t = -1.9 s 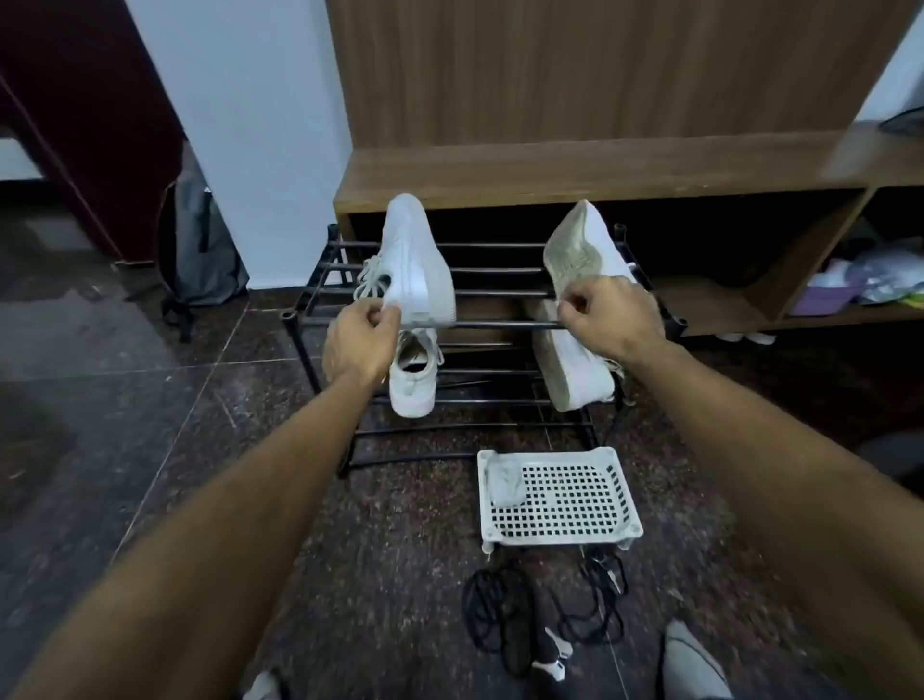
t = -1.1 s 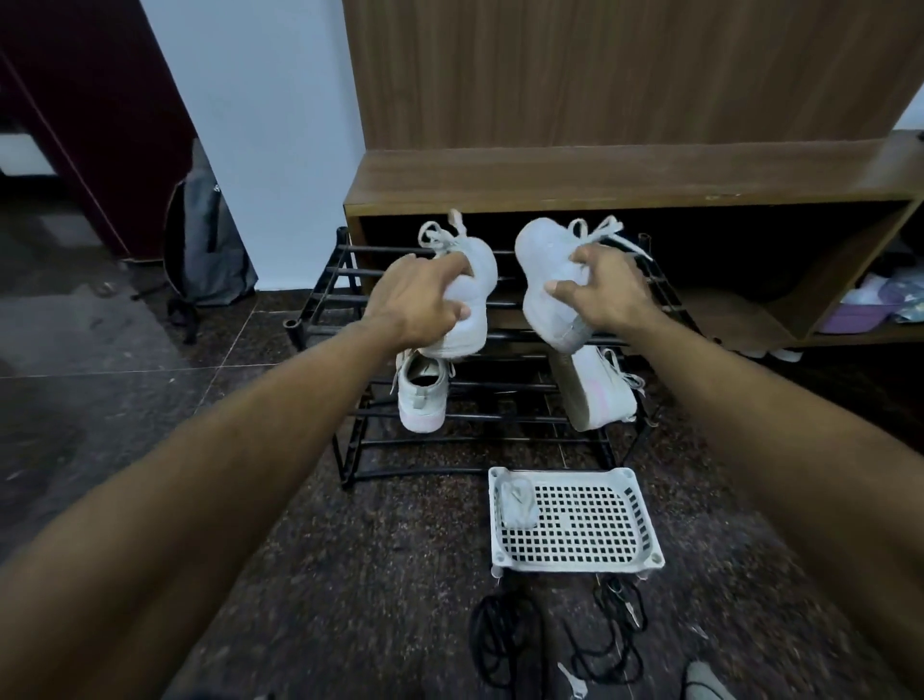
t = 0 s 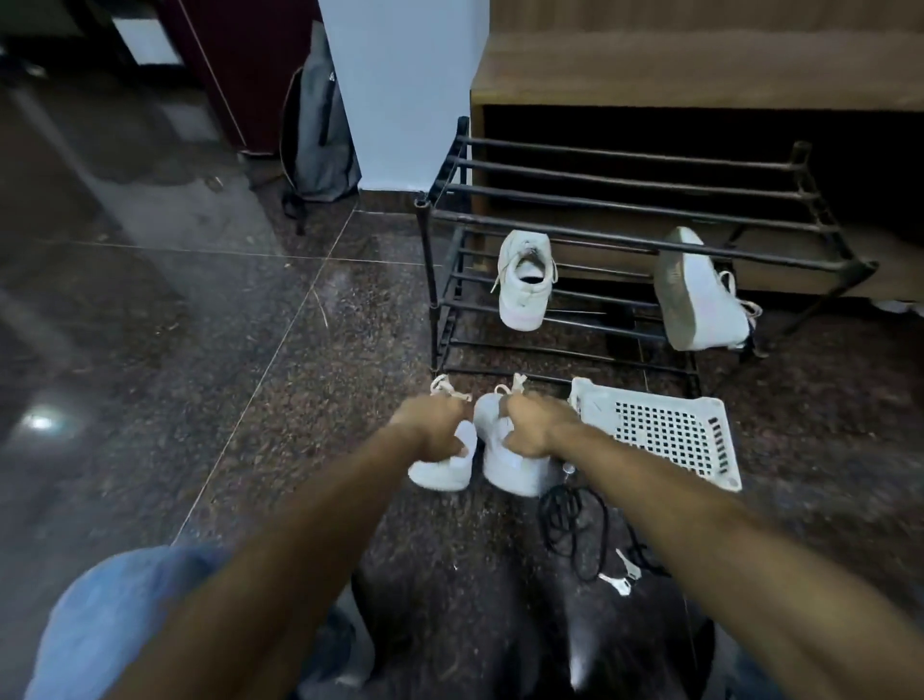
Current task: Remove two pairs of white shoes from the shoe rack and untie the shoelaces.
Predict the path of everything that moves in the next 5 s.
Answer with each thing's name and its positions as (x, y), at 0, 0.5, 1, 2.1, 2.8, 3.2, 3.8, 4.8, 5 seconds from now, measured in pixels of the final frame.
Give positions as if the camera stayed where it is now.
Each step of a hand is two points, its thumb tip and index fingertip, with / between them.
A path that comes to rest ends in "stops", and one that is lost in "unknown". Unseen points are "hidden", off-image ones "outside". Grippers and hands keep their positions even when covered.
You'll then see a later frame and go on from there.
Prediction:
off-white sneaker with pink stripe: (525, 280) (525, 280) (536, 267) (578, 338) (596, 605) (640, 574) (638, 596) (637, 588) (632, 589)
off-white sneaker with pink stripe: (699, 296) (699, 296) (695, 289) (696, 338) (696, 648) (723, 647) (712, 639) (720, 631) (720, 631)
left hand: (465, 447)/(462, 418) (468, 440)/(483, 435) (536, 305)/(538, 278) (576, 346)/(573, 317) (613, 607)/(607, 593) (626, 604)/(621, 601) (604, 595)/(621, 601) (629, 601)/(619, 593) (630, 598)/(620, 600)
right hand: (509, 436)/(509, 421) (524, 479)/(502, 462) (715, 304)/(732, 298) (703, 292)/(697, 276) (666, 613)/(669, 601) (688, 612)/(692, 597) (661, 639)/(662, 645) (637, 641)/(638, 637) (641, 648)/(641, 638)

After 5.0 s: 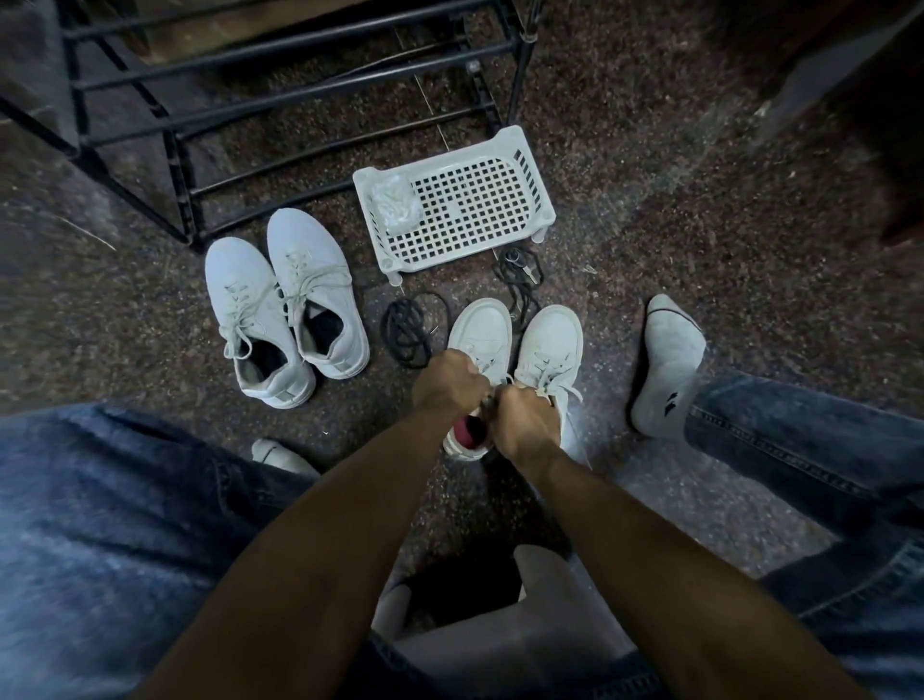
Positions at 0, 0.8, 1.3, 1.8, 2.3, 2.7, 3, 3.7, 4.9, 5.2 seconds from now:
red insole: (468, 430) (468, 430) (468, 430) (468, 430) (468, 430) (468, 430) (468, 430) (474, 399) hidden hidden
left hand: (479, 379)/(472, 385) (451, 401)/(455, 396) (460, 405)/(450, 392) (451, 405)/(451, 386) (434, 399)/(435, 379) (471, 401)/(471, 388) (468, 375)/(465, 377) (467, 384)/(456, 390) (476, 385)/(468, 389) (476, 384)/(469, 388)
right hand: (499, 414)/(500, 404) (480, 407)/(471, 391) (520, 301)/(522, 296) (475, 424)/(494, 418) (502, 400)/(514, 395) (496, 405)/(511, 398) (506, 396)/(514, 397) (464, 422)/(493, 405) (474, 420)/(493, 401) (490, 419)/(492, 401)

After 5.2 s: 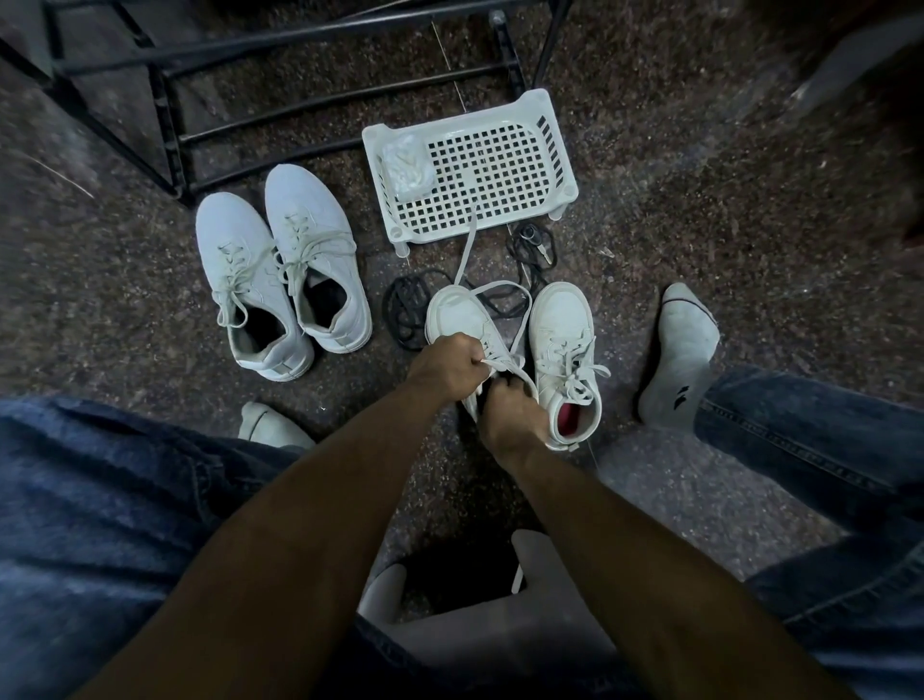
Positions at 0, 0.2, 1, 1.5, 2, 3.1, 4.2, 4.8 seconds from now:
off-white sneaker with pink stripe: (478, 351) (480, 353) (480, 353) (479, 363) (477, 363) (474, 373) stops
off-white sneaker with pink stripe: (564, 364) (564, 364) (564, 364) (564, 364) (564, 364) (562, 368) (570, 366) (541, 347)
red insole: hidden hidden hidden (498, 408) (544, 425) (414, 395) (405, 383) (405, 383)
left hand: (485, 367)/(477, 371) (486, 369)/(477, 375) (491, 371)/(482, 375) (494, 373)/(486, 377) (496, 375)/(486, 376) (407, 399)/(406, 391) (561, 342)/(574, 344) (530, 368)/(533, 357)
right hand: (497, 403)/(499, 385) (485, 410)/(499, 391) (488, 404)/(501, 387) (498, 400)/(500, 408) (583, 416)/(589, 424) (560, 387)/(567, 403) (595, 397)/(598, 381) (576, 368)/(575, 354)

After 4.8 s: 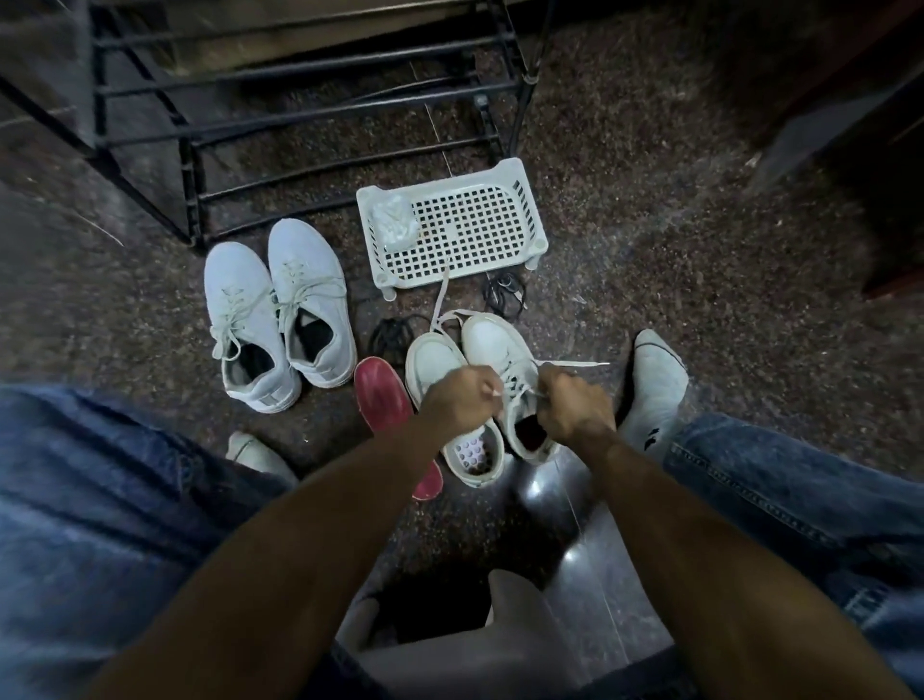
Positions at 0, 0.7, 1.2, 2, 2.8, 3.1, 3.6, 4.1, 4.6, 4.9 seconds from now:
off-white sneaker with pink stripe: (510, 384) (504, 392) (498, 393) (497, 405) (502, 412) (505, 412) (506, 414) (507, 413) (506, 410) (506, 404)
left hand: (498, 403)/(502, 393) (497, 415)/(504, 403) (502, 415)/(504, 395) (496, 424)/(496, 395) (504, 430)/(505, 413) (509, 432)/(503, 406) (511, 397)/(504, 397) (501, 384)/(502, 365) (484, 432)/(491, 410) (496, 435)/(501, 415)
right hand: (542, 404)/(543, 391) (530, 419)/(536, 400) (526, 419)/(531, 402) (519, 416)/(506, 405) (518, 428)/(518, 421) (539, 401)/(536, 402) (563, 379)/(567, 358) (511, 431)/(516, 412) (542, 419)/(557, 415) (532, 425)/(539, 424)

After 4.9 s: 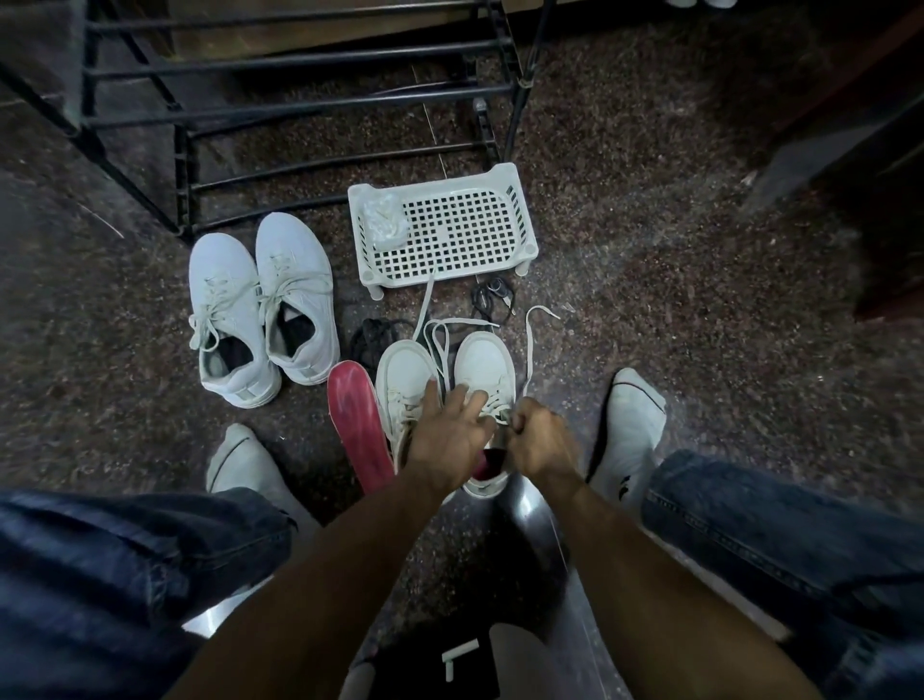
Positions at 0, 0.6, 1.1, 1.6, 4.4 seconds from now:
left hand: (474, 441)/(481, 420) (488, 414)/(475, 416) stops
right hand: (511, 432)/(518, 431) (519, 427)/(519, 418) (487, 449)/(501, 431) (469, 436)/(509, 422) (478, 429)/(508, 422)

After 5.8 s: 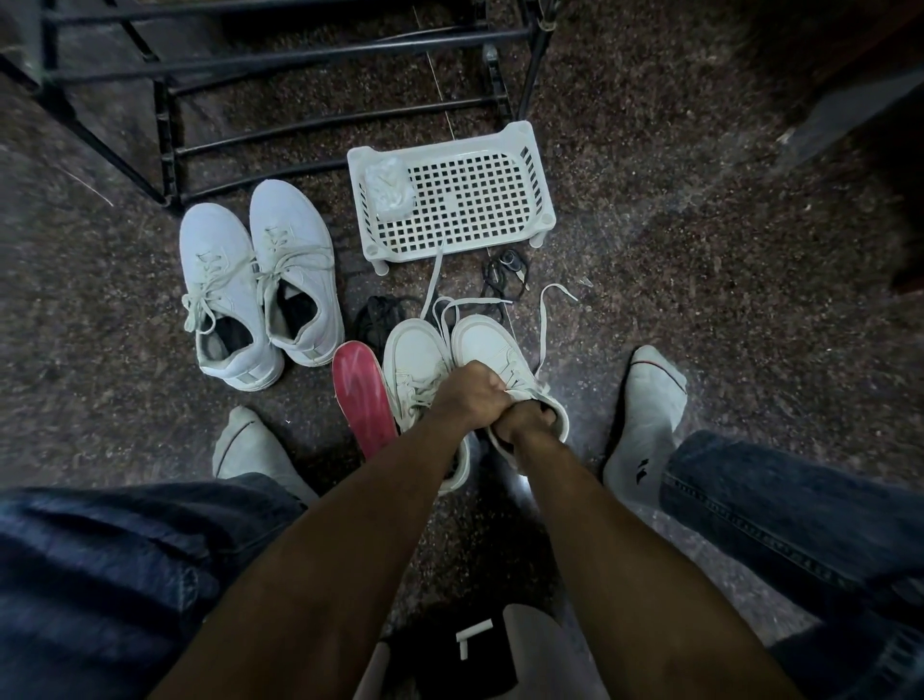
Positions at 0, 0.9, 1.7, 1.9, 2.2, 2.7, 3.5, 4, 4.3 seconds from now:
off-white sneaker with pink stripe: (420, 391) (420, 391) (420, 391) (420, 391) (420, 391) (420, 391) (420, 391) (429, 408) (473, 395)
off-white sneaker with pink stripe: (507, 387) (508, 394) (510, 399) (511, 398) (512, 401) (529, 436) (583, 347) (596, 316) (596, 316)
red insole: hidden (525, 427) (542, 432) (570, 432) (605, 411) (502, 363) (443, 392) (381, 380) (379, 376)
left hand: (508, 400)/(499, 406) (518, 399)/(497, 413) (527, 405)/(511, 422) (526, 406)/(518, 414) (527, 409)/(517, 416) (456, 338)/(473, 348) (427, 378)/(429, 379) (355, 363)/(362, 361) (357, 364)/(372, 365)
right hand: (509, 412)/(525, 402) (532, 422)/(525, 427) (538, 413)/(546, 415) (560, 412)/(574, 414) (612, 392)/(618, 386) (536, 381)/(542, 386) (604, 369)/(618, 373) (422, 448)/(452, 430) (517, 407)/(509, 393)

